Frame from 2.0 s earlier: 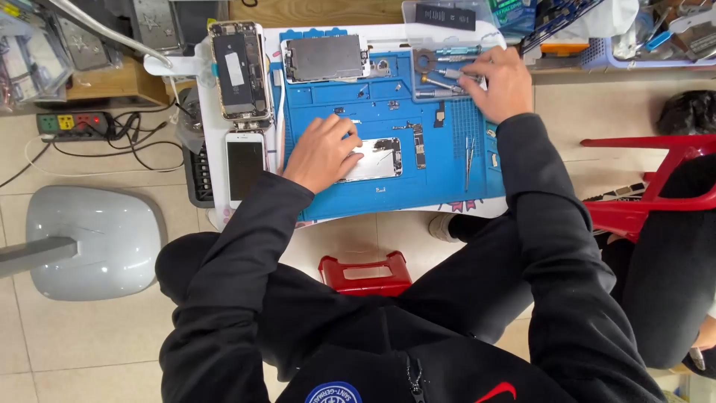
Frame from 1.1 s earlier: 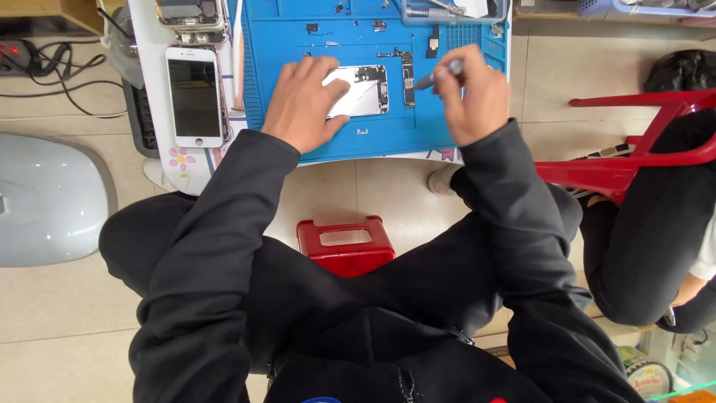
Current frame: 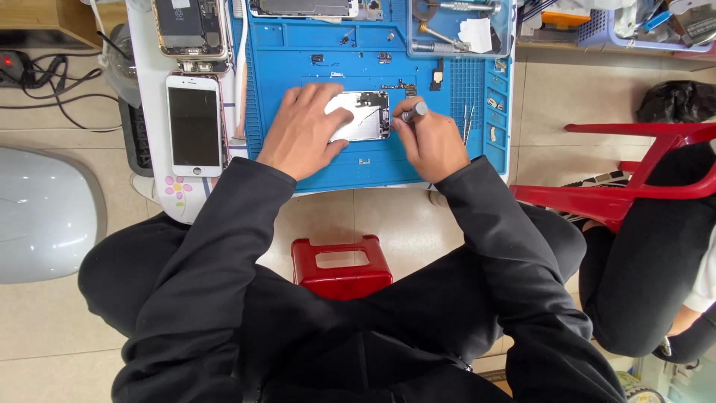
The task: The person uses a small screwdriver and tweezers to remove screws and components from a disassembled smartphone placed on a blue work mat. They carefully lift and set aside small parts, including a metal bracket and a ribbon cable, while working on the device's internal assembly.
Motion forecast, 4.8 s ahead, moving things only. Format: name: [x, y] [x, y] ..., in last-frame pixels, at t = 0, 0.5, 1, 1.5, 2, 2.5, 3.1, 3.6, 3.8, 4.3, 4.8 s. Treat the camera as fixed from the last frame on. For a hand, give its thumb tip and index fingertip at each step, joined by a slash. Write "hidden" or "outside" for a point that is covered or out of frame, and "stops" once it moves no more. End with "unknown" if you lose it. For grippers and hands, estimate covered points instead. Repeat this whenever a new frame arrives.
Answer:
small silver screwdriver: [411, 113] [410, 116] [411, 113] [410, 117] [411, 117] [408, 119] [408, 117] [397, 117] [391, 117] [396, 120] [397, 121]
right hand: [397, 119]/[397, 117] [395, 123]/[397, 117] [397, 120]/[397, 115] [394, 120]/[398, 115] [394, 122]/[398, 116] [390, 124]/[396, 117] [395, 116]/[408, 117] [392, 116]/[387, 112] [390, 119]/[386, 111] [401, 109]/[397, 101] [410, 116]/[401, 103]

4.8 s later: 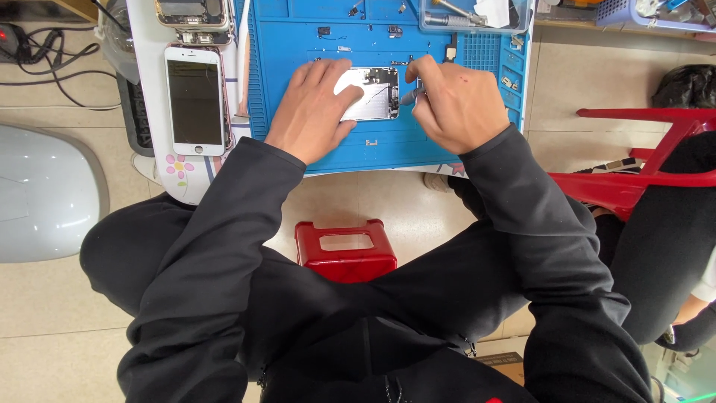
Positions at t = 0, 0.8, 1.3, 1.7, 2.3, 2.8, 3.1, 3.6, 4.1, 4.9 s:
small silver screwdriver: [412, 96] [416, 88] [416, 97] [414, 99] [415, 103] [417, 103] [420, 96] outside [471, 4] [471, 4]
metal tweezers: [483, 101] [483, 101] [483, 101] [483, 101] [483, 101] [483, 101] [483, 101] [483, 101] [483, 101] [488, 134]
right hand: [426, 92]/[416, 77] [417, 88]/[415, 80] [411, 105]/[411, 94] [405, 106]/[410, 90] [413, 99]/[412, 102] [423, 100]/[413, 100] [414, 94]/[420, 92] outside [495, 6]/[500, 13] [496, 133]/[479, 114]

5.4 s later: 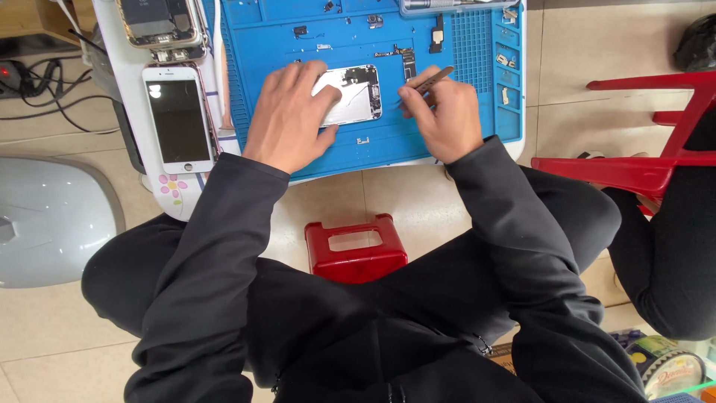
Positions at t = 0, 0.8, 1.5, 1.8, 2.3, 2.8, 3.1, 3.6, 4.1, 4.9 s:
metal tweezers: [428, 83] [409, 97] [408, 99] [409, 97] [410, 96] [411, 94] [410, 95] [415, 94] [421, 84] [415, 83]
left hand: [332, 124]/[330, 99] [329, 122]/[338, 99] [330, 122]/[337, 98] [329, 121]/[337, 99] [329, 121]/[337, 99] [330, 121]/[336, 101] [329, 121]/[336, 102] [328, 121]/[335, 102] [343, 120]/[348, 97] [356, 105]/[359, 106]
right hand: [404, 88]/[403, 99] [387, 100]/[390, 101] [388, 100]/[389, 101] [388, 99]/[389, 101] [390, 98]/[388, 101] [392, 96]/[388, 103] [391, 96]/[388, 102] [394, 94]/[389, 104] [398, 84]/[391, 94] [392, 82]/[385, 92]

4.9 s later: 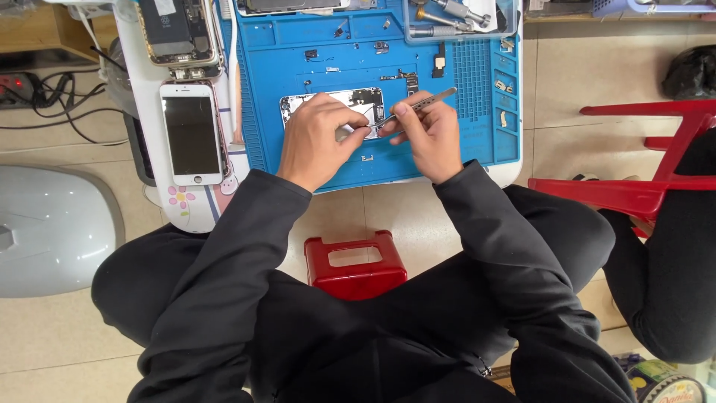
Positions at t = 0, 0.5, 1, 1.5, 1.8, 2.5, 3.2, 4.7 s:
metal tweezers: [420, 106] [414, 106] [435, 110] [407, 141] [408, 141] [368, 151] [371, 144] [375, 129]
left hand: [362, 125]/[366, 126] [357, 129]/[359, 126] [359, 120]/[354, 119] [357, 121]/[354, 121] [359, 121]/[356, 121] [334, 129]/[337, 116] [336, 136]/[339, 117] [341, 137]/[331, 121]
right hand: [398, 105]/[390, 114] [392, 105]/[386, 114] [409, 107]/[406, 104] [380, 135]/[379, 134] [379, 133]/[379, 132] [344, 160]/[344, 154] [347, 153]/[345, 149] [356, 128]/[351, 127]

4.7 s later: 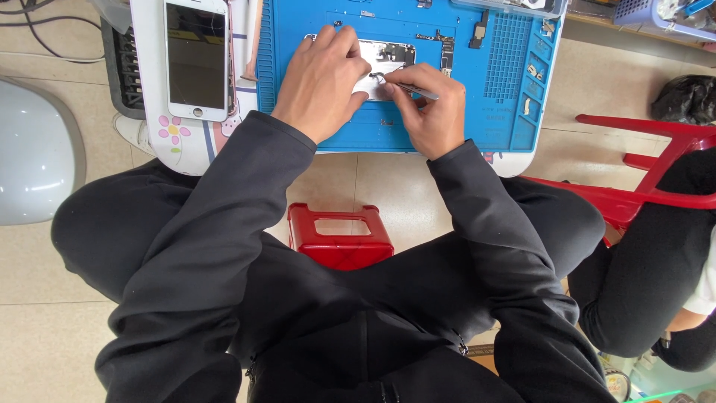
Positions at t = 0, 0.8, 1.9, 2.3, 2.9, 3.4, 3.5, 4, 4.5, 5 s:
small silver screwdriver: outside outside outside outside outside outside outside outside outside [532, 46]
metal tweezers: [411, 88] [412, 90] [394, 115] [435, 113] [590, 110] [565, 106] [564, 102] [580, 62] stops
left hand: [365, 93]/[359, 73] [364, 92]/[360, 74] [358, 92]/[364, 70] [358, 94]/[361, 72] [385, 98]/[390, 70] [378, 99]/[382, 66] [375, 101]/[376, 74] [378, 101]/[387, 56] [390, 97]/[402, 53] [400, 107]/[411, 53]
right hand: [390, 83]/[385, 82] [384, 88]/[384, 84] [371, 121]/[369, 117] [387, 121]/[386, 112] [490, 119]/[503, 89] [491, 137]/[498, 100] [491, 138]/[498, 100] outside outside [519, 51]/[521, 40]

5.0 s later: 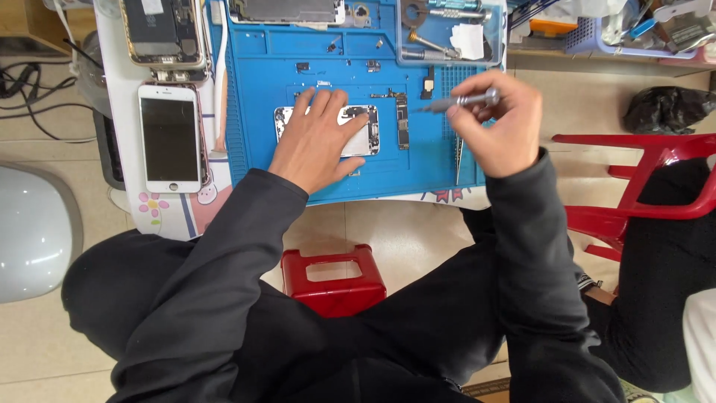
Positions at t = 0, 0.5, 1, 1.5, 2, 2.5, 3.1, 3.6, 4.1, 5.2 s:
small silver screwdriver: [461, 102] [415, 145] [410, 128] [397, 130] [392, 133] [387, 136] [378, 135] stops
left hand: [362, 160]/[364, 113] [360, 155]/[365, 127] [359, 155]/[364, 133] [357, 155]/[363, 132] [358, 155]/[363, 132] [357, 155]/[362, 133] [359, 155]/[363, 134] [358, 156]/[363, 136] [357, 156]/[371, 125] [356, 156]/[363, 135]
right hand: [454, 105]/[452, 96] [408, 140]/[407, 143] [389, 135]/[392, 129] [382, 138]/[381, 133] [375, 138]/[381, 135] [377, 130]/[386, 132] [388, 127]/[379, 124] [388, 129]/[377, 119] [390, 125]/[383, 121] [388, 144]/[379, 133]

